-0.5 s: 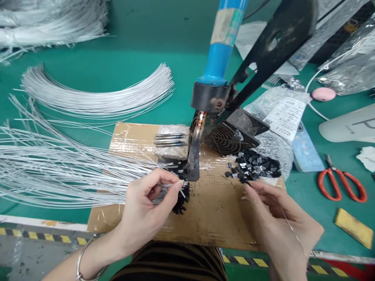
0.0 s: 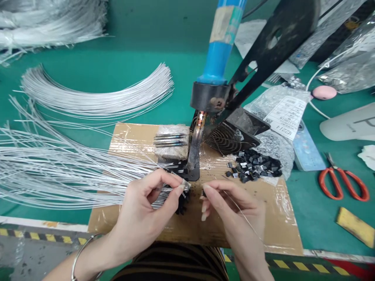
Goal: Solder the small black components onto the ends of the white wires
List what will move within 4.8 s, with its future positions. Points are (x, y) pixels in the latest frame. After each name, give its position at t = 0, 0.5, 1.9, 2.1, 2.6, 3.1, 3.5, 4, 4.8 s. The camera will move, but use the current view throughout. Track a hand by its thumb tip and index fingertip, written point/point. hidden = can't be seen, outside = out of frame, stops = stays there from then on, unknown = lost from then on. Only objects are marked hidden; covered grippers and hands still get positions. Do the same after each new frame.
thin silver solder wire: (244, 215) (230, 216) (226, 220) (228, 219) (227, 216) (225, 215) (226, 216) stops
white wire leads: (167, 187) (171, 192) (169, 177) stops
small black component: (203, 192) (191, 189) (191, 175) stops
left hand: (178, 190)/(182, 196) (185, 195)/(188, 203) (182, 176)/(183, 183) (182, 173)/(185, 180) (181, 172)/(185, 179) (182, 174)/(185, 180) (183, 173)/(185, 180) (183, 174)/(185, 181) (181, 175)/(182, 182)
right hand: (204, 187)/(204, 190) (191, 188)/(193, 191) (203, 193)/(208, 208) (203, 190)/(210, 206) (203, 189)/(209, 205) (203, 188)/(207, 205) stops

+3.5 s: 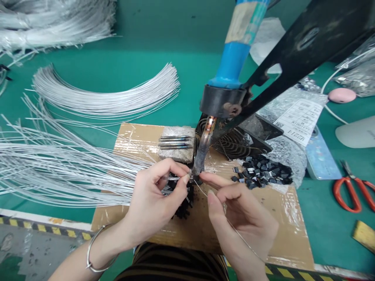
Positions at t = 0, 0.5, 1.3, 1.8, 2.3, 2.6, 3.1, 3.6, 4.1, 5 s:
thin silver solder wire: (233, 226) (232, 228) (232, 229) (231, 227) (231, 228) (229, 228) (226, 229) stops
right hand: (209, 194)/(213, 212) (207, 195)/(212, 211) (206, 195)/(210, 211) (206, 195)/(209, 210) (206, 196)/(209, 210) (206, 196)/(207, 209) (202, 195)/(204, 208) (203, 195)/(204, 207) stops

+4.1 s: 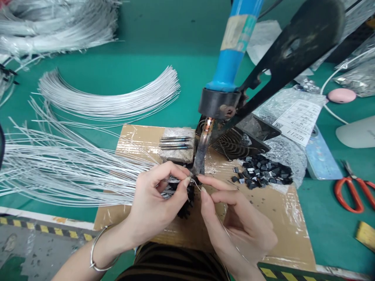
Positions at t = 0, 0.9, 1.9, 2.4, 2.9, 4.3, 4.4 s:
thin silver solder wire: (224, 227) (223, 228) hidden hidden hidden (225, 237) (230, 231)
white wire leads: hidden hidden hidden (127, 108) (117, 180) (175, 206) (174, 202)
left hand: (187, 180)/(188, 187) (186, 180)/(189, 189) (147, 118)/(146, 117) (139, 103)/(137, 106) (139, 177)/(130, 189) (184, 206)/(185, 220) (184, 202)/(185, 216)

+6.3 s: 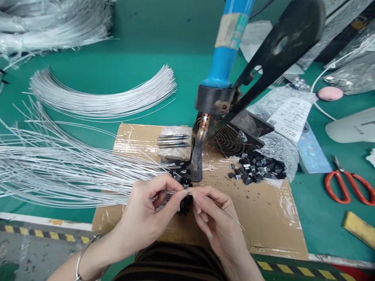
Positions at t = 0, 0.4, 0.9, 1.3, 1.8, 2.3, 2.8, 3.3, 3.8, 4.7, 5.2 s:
thin silver solder wire: (226, 213) (228, 214) (227, 215) (225, 216) (227, 215) (230, 214) (225, 216) (272, 218) (276, 219) (236, 217) (235, 218)
small black component: hidden hidden hidden hidden hidden hidden hidden (233, 166) (231, 175) (193, 187) (193, 188)
left hand: (182, 191)/(182, 203) (180, 191)/(183, 201) (179, 187)/(181, 196) (180, 189)/(183, 198) (182, 191)/(185, 202) (181, 191)/(185, 202) (182, 190)/(186, 200) (180, 188)/(181, 193) (178, 187)/(181, 193) (187, 191)/(187, 201) (187, 192)/(188, 201)
right hand: (194, 194)/(186, 197) (195, 192)/(186, 195) (196, 190)/(188, 189) (192, 193)/(188, 192) (193, 196)/(189, 197) (195, 197)/(189, 200) (196, 193)/(187, 197) (237, 168)/(235, 171) (234, 173)/(236, 171) (195, 188)/(195, 185) (194, 190)/(192, 187)

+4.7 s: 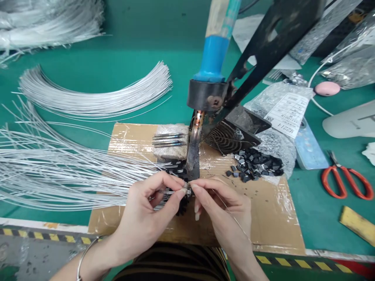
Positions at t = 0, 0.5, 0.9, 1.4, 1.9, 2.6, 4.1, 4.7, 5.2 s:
thin silver solder wire: (233, 216) (231, 217) (233, 216) (228, 219) (226, 214) (230, 218) (226, 216) (224, 217) (222, 219)
white wire leads: (169, 190) (169, 192) (169, 187) (168, 181) stops
small black component: (189, 187) (189, 188) (192, 186) (191, 179) (191, 175) stops
left hand: (183, 191)/(183, 201) (183, 192)/(184, 201) (182, 185)/(184, 193) (182, 180)/(183, 186) (181, 176)/(183, 181) stops
right hand: (191, 188)/(191, 185) (190, 189)/(188, 187) (222, 191)/(205, 169) (210, 193)/(211, 207) (203, 190)/(208, 204) (202, 189)/(207, 204) (202, 187)/(206, 204) (201, 190)/(204, 205) (198, 191)/(201, 202)

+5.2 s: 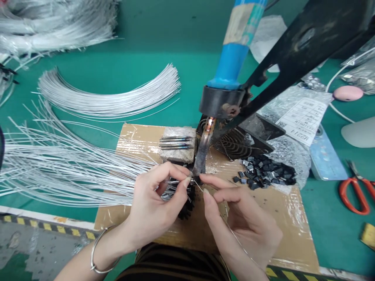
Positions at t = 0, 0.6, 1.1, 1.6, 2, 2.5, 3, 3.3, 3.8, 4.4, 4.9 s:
thin silver solder wire: (230, 228) (226, 229) (221, 232) (222, 233) (222, 233) (222, 233) (221, 233) (221, 233) (273, 224) (297, 218) (295, 217)
white wire leads: (173, 182) (173, 182) (174, 182) (174, 183) (174, 184) (174, 184) (173, 183) (173, 184) (164, 179) hidden hidden
small black component: (197, 180) (197, 180) (197, 180) (197, 181) (197, 181) (197, 182) (197, 182) (197, 182) (184, 181) hidden hidden
white wire leads: hidden hidden hidden hidden hidden hidden hidden hidden hidden (149, 113) (132, 105)
left hand: (186, 180)/(189, 188) (187, 181)/(188, 189) (185, 180)/(189, 190) (186, 180)/(188, 189) (185, 181)/(189, 190) (185, 182)/(189, 191) (185, 183)/(189, 192) (186, 182)/(190, 191) (170, 178)/(174, 180) (151, 114)/(152, 115) (137, 100)/(138, 102)
right hand: (205, 197)/(207, 208) (205, 198)/(206, 209) (206, 194)/(203, 207) (206, 194)/(202, 205) (206, 192)/(202, 205) (205, 191)/(201, 202) (206, 192)/(201, 203) (205, 193)/(200, 204) (242, 189)/(248, 195) (266, 184)/(280, 196) (267, 184)/(274, 191)

